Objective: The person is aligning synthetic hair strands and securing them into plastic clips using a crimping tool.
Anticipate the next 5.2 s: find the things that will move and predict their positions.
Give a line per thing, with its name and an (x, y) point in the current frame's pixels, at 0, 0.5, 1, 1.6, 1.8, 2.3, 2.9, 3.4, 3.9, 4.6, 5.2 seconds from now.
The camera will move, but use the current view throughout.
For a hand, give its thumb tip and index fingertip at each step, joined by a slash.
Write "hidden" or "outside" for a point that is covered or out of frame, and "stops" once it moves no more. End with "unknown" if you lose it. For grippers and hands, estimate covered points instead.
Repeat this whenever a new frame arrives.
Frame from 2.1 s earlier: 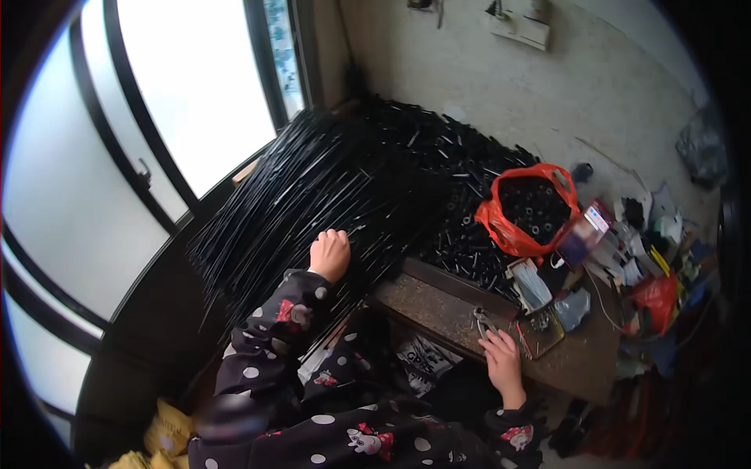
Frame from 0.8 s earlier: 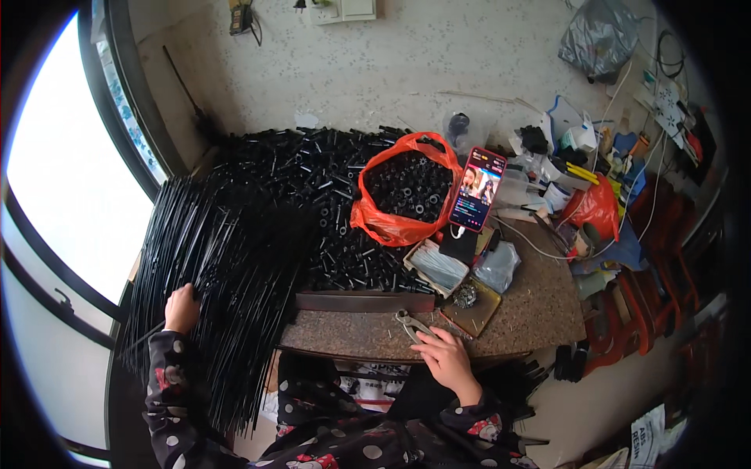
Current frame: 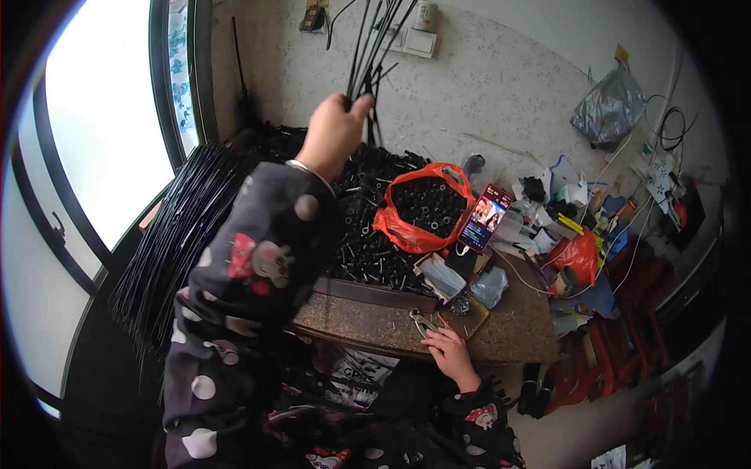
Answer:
bundle of thin black ribs: (363, 82) (371, 154) (359, 232) (395, 332) (390, 317) (370, 315) stops
left hand: (369, 99)/(355, 115) (380, 190)/(364, 187) (369, 235)/(380, 229) (395, 367)/(398, 359) (379, 367)/(394, 354) (369, 363)/(392, 354) (377, 362)/(389, 352) (374, 360)/(391, 343) (379, 354)/(390, 336) (368, 364)/(391, 348) (369, 358)/(385, 341)
right hand: (431, 348)/(425, 341) (379, 320)/(394, 286) (354, 354)/(350, 335) (418, 296)/(378, 306) (410, 249)/(387, 260) (430, 287)/(399, 293) (401, 307)/(378, 306) (366, 362)/(361, 341) (370, 338)/(365, 314) (355, 381)/(353, 357) (375, 334)/(375, 325)

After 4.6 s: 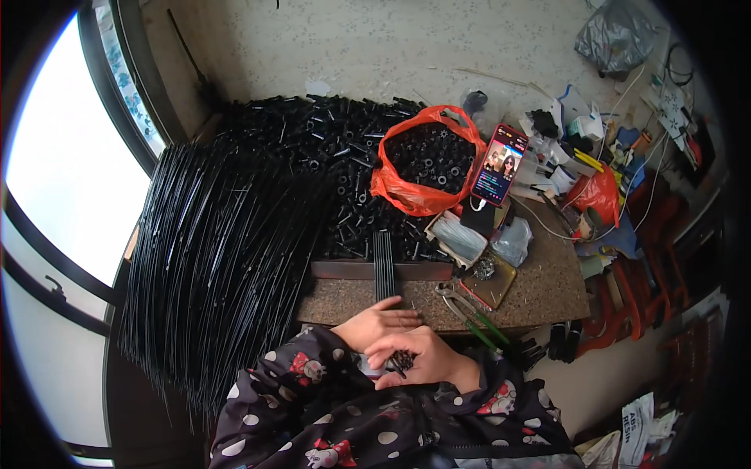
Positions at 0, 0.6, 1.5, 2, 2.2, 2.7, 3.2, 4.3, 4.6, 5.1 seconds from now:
bundle of thin black ribs: (386, 299) (385, 297) (380, 288) (381, 288) (379, 303) (378, 309) (377, 301) (386, 298) (384, 307) (377, 316)
thin metal wire: hidden hidden hidden (426, 283) (428, 297) (420, 312) (390, 303) (396, 310) (401, 336) (405, 360)
left hand: (394, 350)/(416, 329) (393, 343)/(409, 323) (409, 336)/(426, 315) (411, 305)/(418, 292) (417, 310)/(422, 296) (424, 335)/(429, 317) (420, 334)/(423, 320) (404, 343)/(402, 300) (385, 356)/(394, 307) (385, 375)/(384, 318)
right hand: (380, 385)/(374, 359) (396, 325)/(395, 314) (454, 243)/(457, 242) (440, 292)/(433, 281) (447, 311)/(437, 294) (447, 324)/(428, 313) (418, 326)/(397, 302) (426, 321)/(406, 311) (388, 374)/(376, 368) (447, 235)/(448, 231)

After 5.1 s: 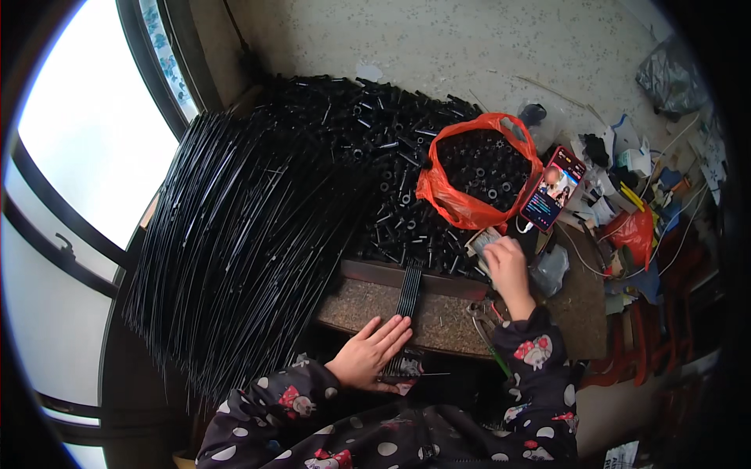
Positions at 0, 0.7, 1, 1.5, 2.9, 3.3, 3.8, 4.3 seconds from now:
thin metal wire: (422, 375) (380, 432) (384, 409) (388, 417) (377, 423) (379, 427) (380, 433) (389, 429)
left hand: (398, 387)/(409, 330) (393, 382)/(410, 330) (388, 371)/(411, 329) (388, 375)/(413, 330) (394, 378)/(414, 334) (392, 380)/(412, 339) (391, 382)/(412, 341) (389, 389)/(414, 339)
right hand: (488, 252)/(489, 249) (436, 274)/(431, 270) (433, 271)/(430, 268) (455, 267)/(457, 265) (496, 264)/(498, 258) (496, 260)/(498, 257) (445, 279)/(441, 274) (436, 273)/(434, 269)

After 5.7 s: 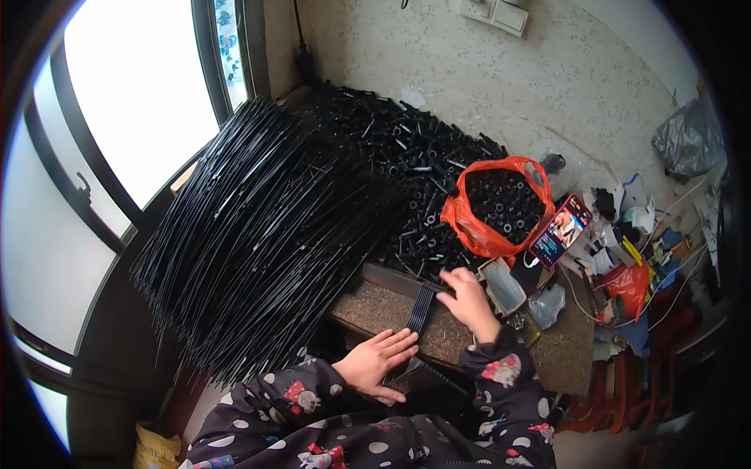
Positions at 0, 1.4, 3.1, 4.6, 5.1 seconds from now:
bundle of thin black ribs: (412, 335) (530, 365) (411, 392) (395, 397) (391, 406)
thin metal wire: (432, 287) hidden hidden (417, 358) (419, 355)
long black plastic runner sleeve: hidden hidden (380, 310) (371, 338) (377, 360)
left hand: (402, 397)/(417, 345) (450, 444)/(475, 412) (388, 311)/(384, 310) (393, 356)/(398, 347) (401, 368)/(405, 347)
right hand: (440, 299)/(442, 275) (555, 345)/(532, 335) (434, 358)/(427, 354) (412, 364)/(420, 357) (411, 363)/(416, 356)

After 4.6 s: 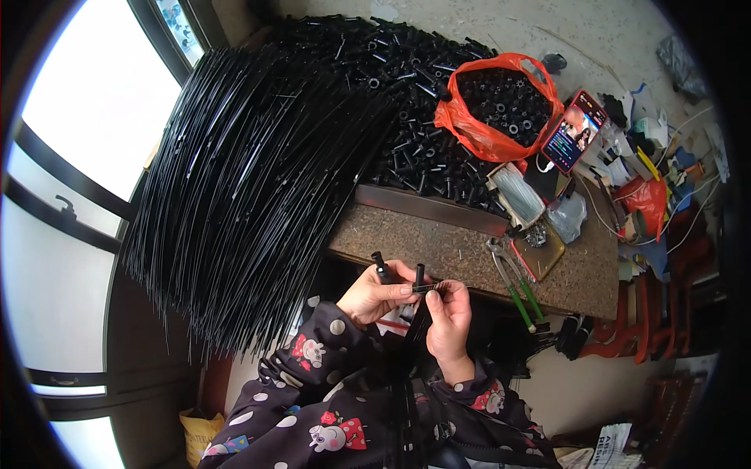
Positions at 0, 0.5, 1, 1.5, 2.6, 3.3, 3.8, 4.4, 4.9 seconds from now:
bundle of thin black ribs: (417, 334) (413, 346) (409, 352) (403, 354) (403, 348) (406, 348) stops
thin metal wire: (435, 286) (437, 283) (429, 284) (420, 286) (438, 288) hidden hidden hidden hidden
long black plastic runner sleeve: (381, 269) (390, 294) (380, 282) (381, 280) (423, 261) (421, 271) (421, 273) (438, 276) (437, 287)
left hand: (409, 287)/(412, 275) (419, 300)/(420, 275) (412, 295)/(411, 280) (402, 301)/(404, 290) (425, 281)/(430, 260) (431, 284)/(403, 276) (423, 285)/(402, 284) (421, 312)/(419, 297) (417, 317)/(417, 301)
right hand: (431, 294)/(439, 285) (429, 292)/(434, 284) (424, 292)/(424, 286) (420, 304)/(401, 295) (419, 300)/(416, 301) (417, 310)/(408, 302) (414, 313)/(408, 307) (432, 310)/(424, 300) (435, 321)/(423, 299)

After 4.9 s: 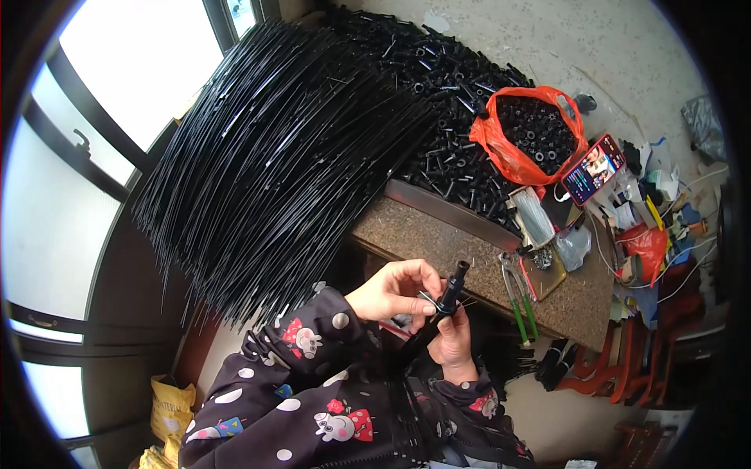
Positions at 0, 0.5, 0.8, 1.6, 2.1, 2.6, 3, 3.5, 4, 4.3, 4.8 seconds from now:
bundle of thin black ribs: (417, 345) (418, 344) (424, 371) (410, 308) (422, 300) (436, 281) (425, 280) (430, 240) (451, 258) (413, 247) (435, 239)
green-handled pincers: (518, 295) (518, 295) (518, 295) (518, 295) (518, 295) (518, 295) (521, 291) (495, 323) (455, 345) (461, 336) (459, 341)
long black plastic runner sleeve: (454, 286) (456, 292) (429, 364) (429, 305) (442, 269) (447, 263) (430, 270) (442, 233) (471, 254) (427, 235) (464, 228)
left hand: (433, 310)/(435, 295) (431, 310)/(431, 300) (419, 359)/(421, 341) (420, 331)/(430, 312) (436, 304)/(441, 288) (442, 295)/(454, 279) (456, 310)/(454, 290) (460, 328)/(453, 177) (468, 357)/(487, 220) (443, 358)/(469, 203) (448, 351)/(476, 210)
right hand: (446, 318)/(436, 297) (447, 320)/(438, 289) (415, 355)/(414, 339) (422, 327)/(431, 313) (433, 300)/(449, 302) (447, 294)/(462, 298) (510, 328)/(526, 307) (491, 369)/(507, 365) (451, 392)/(437, 365) (461, 378)/(459, 368) (459, 392)/(445, 377)

